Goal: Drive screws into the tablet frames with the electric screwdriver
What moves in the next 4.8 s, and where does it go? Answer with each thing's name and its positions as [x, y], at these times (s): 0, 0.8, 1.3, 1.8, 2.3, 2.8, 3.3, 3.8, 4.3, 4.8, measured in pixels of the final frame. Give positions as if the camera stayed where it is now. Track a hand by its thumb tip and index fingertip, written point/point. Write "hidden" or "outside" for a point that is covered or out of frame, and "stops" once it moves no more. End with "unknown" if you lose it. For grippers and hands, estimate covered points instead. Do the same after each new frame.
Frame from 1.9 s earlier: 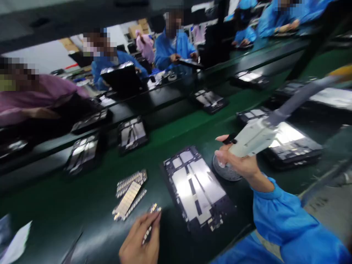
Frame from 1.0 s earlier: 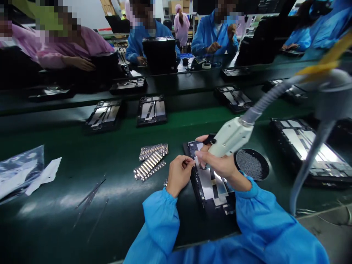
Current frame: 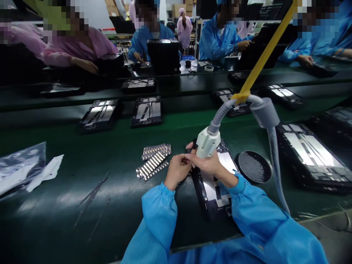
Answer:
white electric screwdriver: [207, 143] [298, 135] [271, 136] [266, 137] [226, 137] [220, 133] [213, 136] [214, 139] [237, 148] [266, 158]
black and silver tablet frame: [215, 182] [215, 182] [215, 182] [215, 182] [215, 182] [215, 182] [215, 182] [218, 175] [212, 176] [183, 134]
narrow strip of small metal parts: hidden [177, 187] [171, 188] [165, 189] [160, 190] stops
left hand: [193, 163]/[192, 163] [181, 184]/[168, 181] unknown
right hand: [185, 156]/[189, 149] [259, 142]/[261, 139] [248, 140]/[250, 137] [245, 140]/[246, 136] [208, 149]/[208, 141] [196, 146]/[197, 138] [191, 147]/[192, 142] [192, 148]/[195, 141] unknown

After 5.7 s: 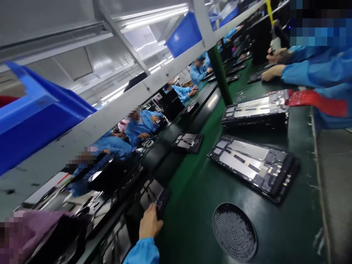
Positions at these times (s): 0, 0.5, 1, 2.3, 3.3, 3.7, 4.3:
white electric screwdriver: outside outside [206, 214] [207, 195] outside outside outside
black and silver tablet frame: [153, 196] [145, 234] outside outside stops
left hand: [155, 221]/[157, 203] outside/[125, 247] outside outside outside outside outside

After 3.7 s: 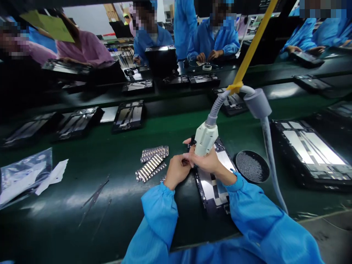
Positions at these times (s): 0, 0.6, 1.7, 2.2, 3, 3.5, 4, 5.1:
white electric screwdriver: [205, 139] [203, 141] [298, 135] [263, 135] [274, 134] [220, 136] [209, 134] [244, 130]
narrow strip of small metal parts: [163, 179] hidden [167, 188] [163, 191] [158, 194] stops
left hand: [191, 166]/[193, 165] [191, 164]/[190, 160] [172, 183]/[163, 178] unknown
right hand: [183, 155]/[185, 145] [182, 155]/[184, 148] [257, 144]/[261, 139] [242, 142]/[244, 137] [234, 142]/[235, 133] [200, 148]/[201, 141] [186, 146]/[189, 139] [202, 150]/[203, 136]

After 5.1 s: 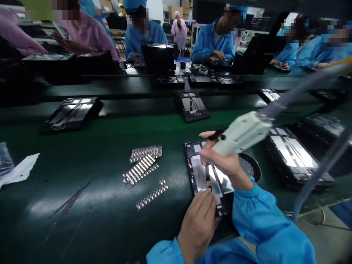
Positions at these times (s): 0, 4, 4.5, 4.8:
white electric screwdriver: [242, 133] [269, 148] [304, 147] [281, 146]
black and silver tablet frame: [210, 178] [107, 117] stops
black and silver tablet frame: [191, 106] [212, 177] [212, 182] [212, 182]
left hand: [219, 216]/[217, 201] [206, 196]/[207, 193] [191, 175]/[189, 176] [191, 167]/[193, 168]
right hand: [200, 152]/[201, 138] [246, 149]/[249, 146] [255, 151]/[262, 140] [230, 158]/[234, 143]

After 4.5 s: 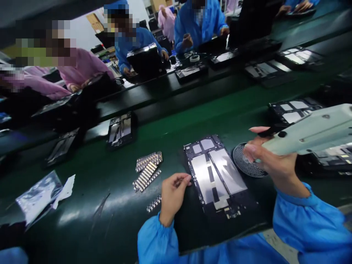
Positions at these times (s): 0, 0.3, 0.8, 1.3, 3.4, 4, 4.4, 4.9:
white electric screwdriver: [313, 132] [271, 140] [194, 142] [193, 147] [271, 131] [201, 135] [191, 135] [190, 137]
left hand: [190, 176]/[189, 176] [191, 167]/[193, 168] [190, 165]/[187, 167] [188, 167]/[187, 166] [187, 182]/[186, 178] [179, 182]/[180, 176] [177, 184]/[181, 178] [172, 187]/[181, 180]
right hand: [249, 144]/[257, 129] [213, 160]/[217, 141] [173, 161]/[177, 158] [172, 163]/[176, 157] [245, 139]/[249, 135] [181, 152]/[182, 143] [172, 151]/[174, 143] [171, 153]/[173, 145]

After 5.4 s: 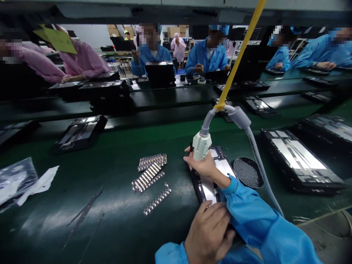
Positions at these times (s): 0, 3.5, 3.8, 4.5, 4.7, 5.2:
white electric screwdriver: [201, 147] [230, 149] [232, 151] [282, 144] [280, 144] [265, 145]
black and silver tablet frame: hidden hidden hidden [195, 173] [200, 186] [205, 177]
right hand: [183, 157]/[185, 152] [229, 154]/[228, 146] [230, 157]/[228, 149] [260, 146]/[260, 145] [257, 147]/[257, 145] [246, 148]/[247, 145]

